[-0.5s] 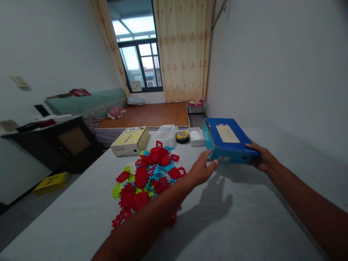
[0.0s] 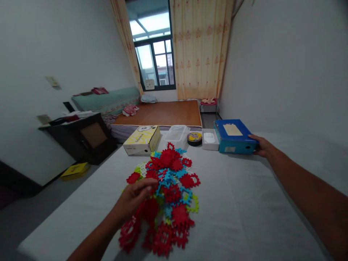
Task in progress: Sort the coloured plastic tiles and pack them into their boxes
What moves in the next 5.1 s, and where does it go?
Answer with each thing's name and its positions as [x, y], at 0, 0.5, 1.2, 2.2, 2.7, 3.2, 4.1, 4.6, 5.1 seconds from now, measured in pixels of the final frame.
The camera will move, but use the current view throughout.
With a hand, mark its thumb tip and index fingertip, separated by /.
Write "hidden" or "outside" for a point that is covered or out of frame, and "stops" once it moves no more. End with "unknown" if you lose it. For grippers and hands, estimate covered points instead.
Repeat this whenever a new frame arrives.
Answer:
blue shoebox lid: [234, 130] [226, 131] stops
yellow cartoon shoebox lid: [141, 137] [141, 137] [140, 138] [175, 146] [238, 161] [243, 161] [261, 166] [254, 169] [253, 169]
white shoebox base: [142, 147] [142, 147] [142, 147] [142, 147] [139, 149] [131, 144] [141, 145] [144, 139] [139, 138]
bunch of grey plastic tiles: hidden hidden hidden [137, 145] [137, 145] [132, 144] [145, 157] [149, 163] [142, 174]
left hand: [153, 187]/[157, 184] [135, 156]/[127, 144] [133, 155]/[132, 141] [154, 169]/[158, 158] [127, 151]/[125, 154] [117, 143]/[116, 145] [135, 144]/[134, 144] [134, 140]/[135, 139] [132, 137]/[133, 135]
right hand: [248, 136]/[245, 137] [260, 139]/[261, 132] [204, 164]/[198, 159] [178, 152]/[176, 149] [236, 176]/[239, 167] [242, 177]/[243, 169] [262, 186]/[256, 173] [256, 188]/[250, 175] [256, 188]/[249, 177]

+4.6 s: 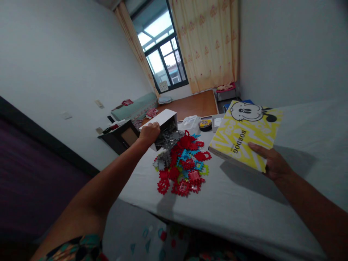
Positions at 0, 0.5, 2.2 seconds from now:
yellow cartoon shoebox lid: [246, 135] [245, 135] [245, 159]
white shoebox base: [162, 127] [158, 127] [248, 184]
bunch of grey plastic tiles: [168, 144] [165, 152] [165, 152]
left hand: [155, 128]/[156, 128] [154, 126]/[154, 126] [223, 160]/[222, 153]
right hand: [247, 148]/[244, 141] [247, 149]/[244, 142] [277, 150]/[276, 145]

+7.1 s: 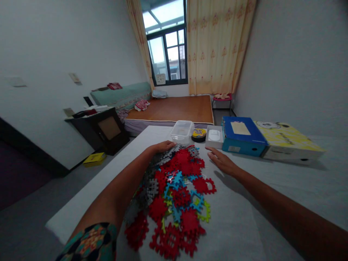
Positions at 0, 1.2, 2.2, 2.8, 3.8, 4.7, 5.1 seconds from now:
heap of coloured plastic tiles: [175, 194] [182, 197] [190, 198] [198, 189] [215, 192] [218, 199] [227, 202]
bunch of grey plastic tiles: [151, 181] [165, 166] hidden hidden hidden hidden hidden
left hand: [178, 144]/[175, 148] [166, 164]/[164, 156] [134, 236]/[144, 188] [182, 200]/[186, 184] [166, 145]/[162, 144] [211, 171]/[204, 156] [266, 204]/[267, 174]
right hand: [208, 154]/[203, 149] [212, 195]/[210, 173] [200, 256]/[184, 226] [201, 205]/[195, 202] [246, 178]/[243, 168] [236, 193]/[235, 174] [259, 181]/[252, 172]

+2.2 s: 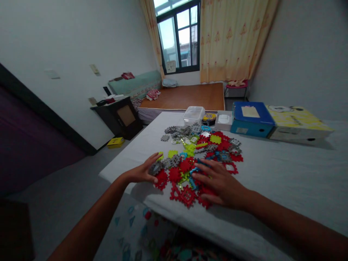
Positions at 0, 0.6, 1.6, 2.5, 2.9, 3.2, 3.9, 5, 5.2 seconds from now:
heap of coloured plastic tiles: [199, 159] [205, 156] [219, 162] [221, 165] [229, 167] [232, 168] [220, 170] [231, 166] [230, 164]
left hand: [158, 180]/[162, 154] [191, 164]/[195, 154] [178, 126]/[175, 126] [217, 143]/[212, 133] [259, 164]/[264, 144] [227, 151]/[231, 151] [205, 128]/[204, 128] [179, 178]/[184, 156] [184, 186]/[190, 162]
right hand: [204, 193]/[194, 175] [207, 167]/[202, 165] [248, 152]/[247, 145] [237, 162]/[238, 149] [259, 153]/[255, 148] [277, 150]/[270, 144] [238, 134]/[237, 135] [233, 223]/[216, 201] [226, 192]/[217, 179]

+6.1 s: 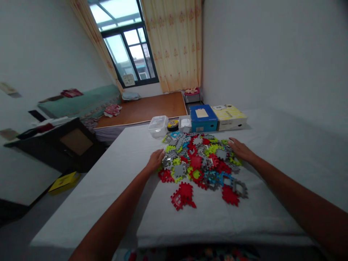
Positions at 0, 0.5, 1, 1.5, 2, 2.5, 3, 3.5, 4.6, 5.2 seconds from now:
blue plastic frame tile: hidden hidden hidden hidden hidden hidden hidden hidden [224, 144] [232, 137]
right hand: [228, 143]/[226, 140] [211, 136]/[209, 134] [230, 127]/[230, 125] [212, 132]/[209, 131] [230, 130]/[226, 127] [230, 133]/[226, 130] [215, 148]/[214, 145] [213, 146]/[213, 147] [229, 140]/[229, 140] [230, 141]/[229, 137]

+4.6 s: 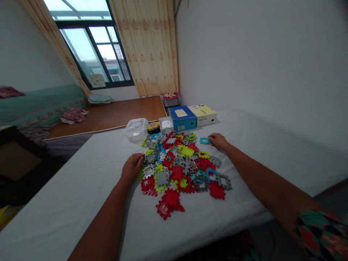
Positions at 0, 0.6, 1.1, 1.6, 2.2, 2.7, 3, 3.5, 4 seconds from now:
blue plastic frame tile: [205, 141] [211, 134] [231, 130] [233, 128] [235, 125] stops
grey plastic tile: hidden hidden hidden hidden hidden hidden hidden [193, 142] [211, 132]
right hand: [208, 138]/[208, 138] [209, 139]/[208, 135] [230, 132]/[232, 128] [221, 127]/[223, 124] [193, 143]/[191, 138] [195, 145]/[192, 141] [192, 144]/[188, 141] [189, 146]/[190, 143] [212, 133]/[213, 131]

